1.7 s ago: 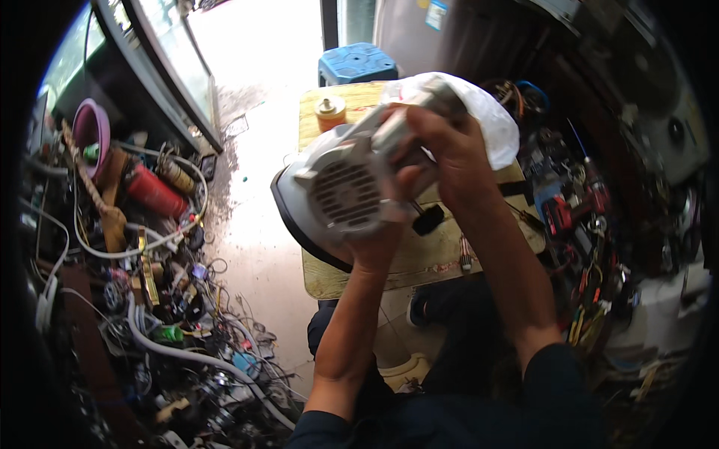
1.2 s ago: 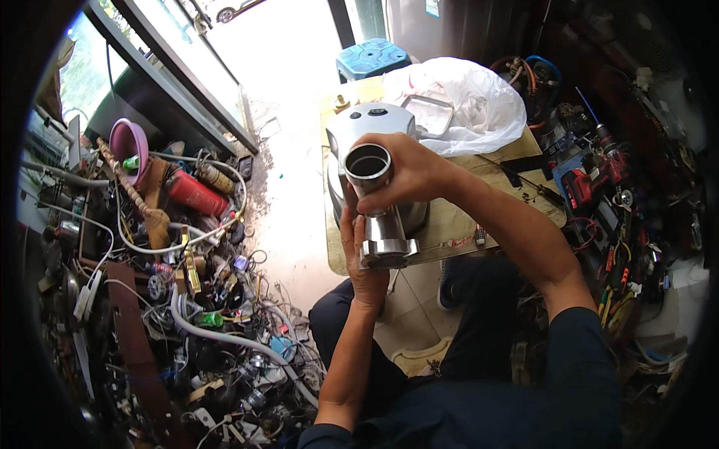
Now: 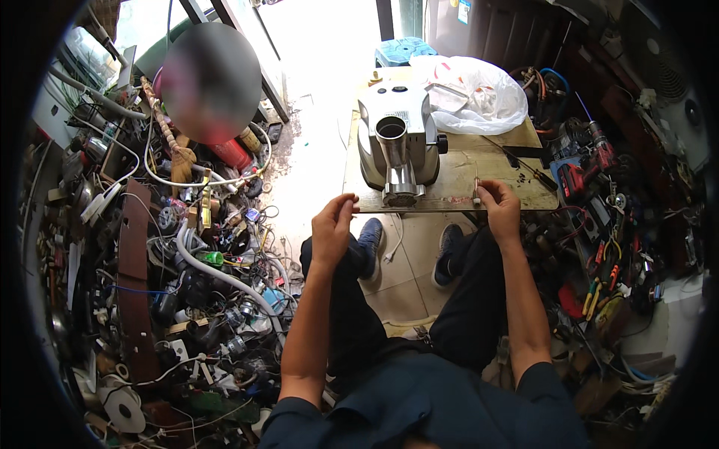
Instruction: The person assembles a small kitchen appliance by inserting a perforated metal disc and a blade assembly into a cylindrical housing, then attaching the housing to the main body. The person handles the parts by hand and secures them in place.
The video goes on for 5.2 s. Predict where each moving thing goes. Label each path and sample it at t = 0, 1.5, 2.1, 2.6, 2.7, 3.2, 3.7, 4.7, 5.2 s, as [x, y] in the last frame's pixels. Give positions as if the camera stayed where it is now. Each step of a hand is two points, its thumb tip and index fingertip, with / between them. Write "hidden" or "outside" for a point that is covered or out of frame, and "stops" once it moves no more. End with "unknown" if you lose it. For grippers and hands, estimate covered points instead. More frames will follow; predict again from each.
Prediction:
white power cord with plug: [389, 256] [402, 272] [372, 296] [365, 281] [369, 273] [362, 241] [368, 237] [387, 250] hidden
left hand: [349, 204]/[353, 197] [308, 206]/[300, 194] [311, 203]/[305, 197] [331, 201]/[327, 194] [333, 205]/[331, 197] [367, 239]/[363, 234] [379, 235]/[372, 229] [394, 235]/[382, 242] [395, 235]/[388, 239]
right hand: [480, 189]/[480, 184] [402, 271]/[402, 266] [374, 290]/[374, 289] [377, 277]/[366, 271] [377, 271]/[367, 265] [371, 244]/[370, 235] [376, 242]/[373, 235] [392, 266]/[389, 266] [392, 269]/[390, 269]

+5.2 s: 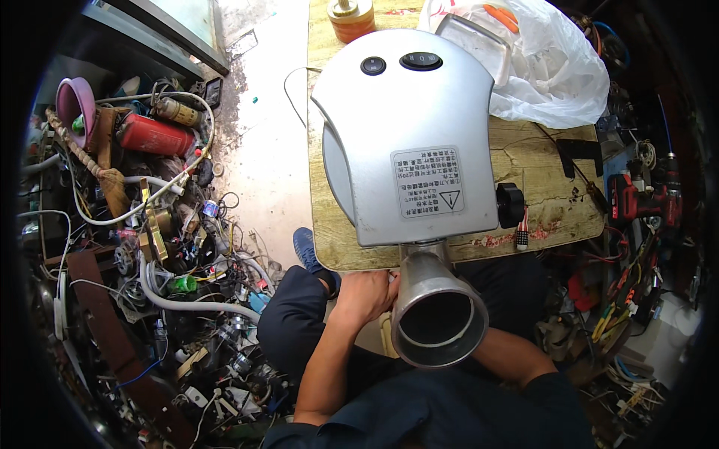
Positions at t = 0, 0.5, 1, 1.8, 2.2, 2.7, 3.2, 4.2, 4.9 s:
white power cord with plug: hidden hidden hidden hidden hidden [382, 302] [397, 306] [398, 295] [399, 295]
left hand: [400, 275]/[389, 273] [399, 278]/[391, 266] [401, 275]/[392, 263] [395, 276]/[391, 260] [391, 274]/[380, 265] [397, 308]/[379, 292] [409, 317]/[395, 297] [410, 306]/[395, 288] [411, 307]/[395, 288]
right hand: [397, 304]/[393, 301] [398, 305]/[395, 302] [399, 310]/[396, 308] [397, 306]/[395, 305] [386, 289]/[383, 292] [385, 319]/[388, 319] [399, 317]/[399, 313] [401, 305]/[392, 299] [402, 306]/[393, 300]

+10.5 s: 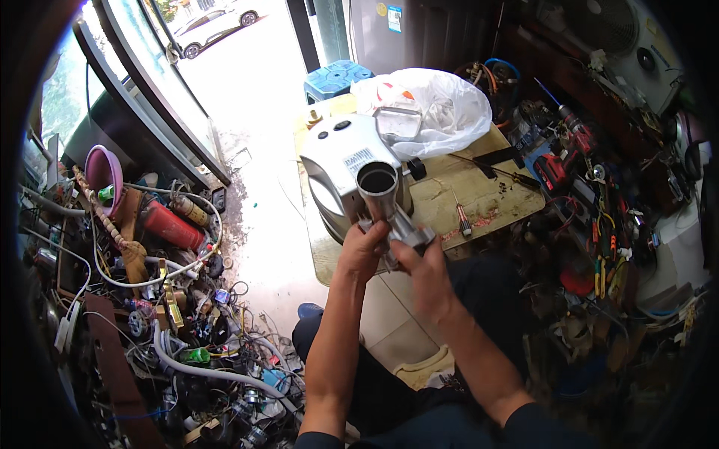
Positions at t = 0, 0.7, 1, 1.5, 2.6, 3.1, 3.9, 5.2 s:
silver electric meat grinder: [357, 174] [341, 178] [342, 179] [340, 179] [341, 181] [339, 182] [348, 177] [352, 178]
white power cord with plug: [366, 226] [365, 216] [367, 216] hidden hidden hidden hidden [380, 247]
metal locking ring with lugs: [411, 245] [412, 224] [417, 221] [415, 224] [419, 225] [425, 235] [434, 216] [458, 211]
perforated metal disc: [378, 241] [378, 241] [378, 241] [378, 241] [378, 241] [378, 241] [378, 241] [390, 229]
left hand: [381, 221]/[384, 217] [384, 204]/[383, 209] [387, 203]/[387, 207] [379, 202]/[391, 212] [372, 198]/[395, 210] [372, 202]/[394, 211] [363, 207]/[378, 210] [367, 212]/[382, 222]
right hand: [394, 243]/[408, 227] [400, 234]/[422, 196] [402, 250]/[440, 201] [411, 253]/[435, 208] [405, 252]/[436, 205] [396, 256]/[434, 209] [423, 235]/[432, 206] [406, 241]/[431, 214]

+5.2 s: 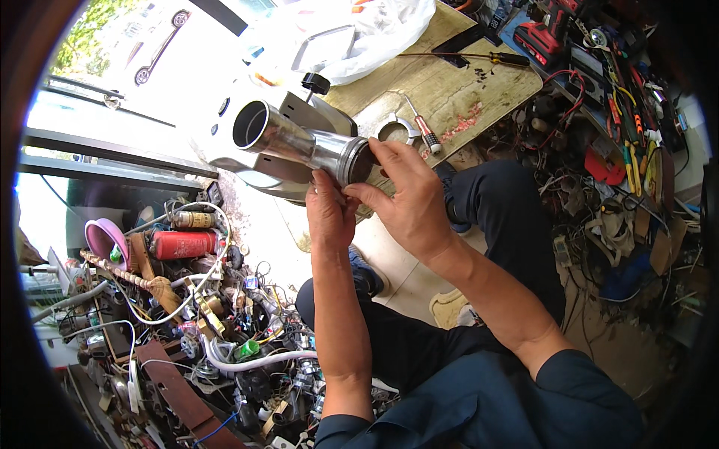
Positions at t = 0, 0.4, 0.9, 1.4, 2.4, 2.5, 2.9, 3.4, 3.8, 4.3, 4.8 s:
perforated metal disc: [363, 164] [364, 163] [366, 162] [395, 148] [442, 121] stops
cross-shaped metal blade: hidden hidden hidden [360, 164] [362, 160] [361, 161] [362, 161] [402, 155] [421, 120] [438, 90] [438, 90]
left hand: [309, 166]/[334, 168] [307, 169]/[335, 162] [306, 170]/[333, 157] [305, 174]/[363, 153] [310, 175]/[355, 153] [309, 175]/[356, 154] [311, 174]/[358, 153] [312, 172]/[363, 151] [338, 184]/[357, 152] [345, 183]/[358, 163] [306, 176]/[357, 157]
right hand: [353, 190]/[374, 144] [356, 186]/[375, 144] [359, 183]/[376, 144] [389, 161]/[397, 135] [364, 169]/[370, 164] [361, 164]/[369, 160] [359, 158]/[366, 162] [407, 139]/[409, 150] [443, 87]/[448, 86] [445, 133]/[444, 107] [450, 129]/[448, 95]

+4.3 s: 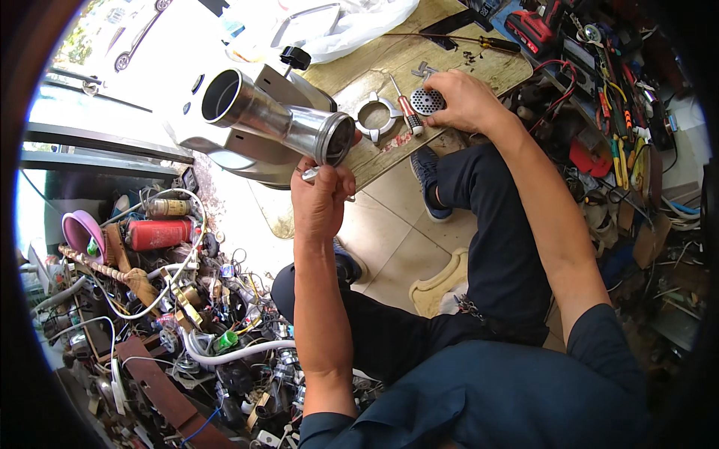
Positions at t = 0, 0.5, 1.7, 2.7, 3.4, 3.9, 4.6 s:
white power cord with plug: [311, 174] [323, 180] [328, 181] [325, 185] [301, 201] [295, 200] [294, 199]
perforated metal disc: [427, 101] [433, 101] [312, 142] [359, 133] [367, 135] [349, 142] [348, 140]
left hand: [323, 162]/[337, 142] [281, 155]/[336, 136] [298, 150]/[336, 147] [284, 160]/[321, 134] [283, 170]/[276, 155] [321, 170]/[275, 139] [320, 171]/[280, 137]
right hand: [430, 115]/[430, 88] [436, 110]/[435, 76] [352, 167]/[361, 122] [341, 169]/[355, 123] [332, 176]/[354, 125] [337, 170]/[353, 125] [329, 173]/[352, 128]

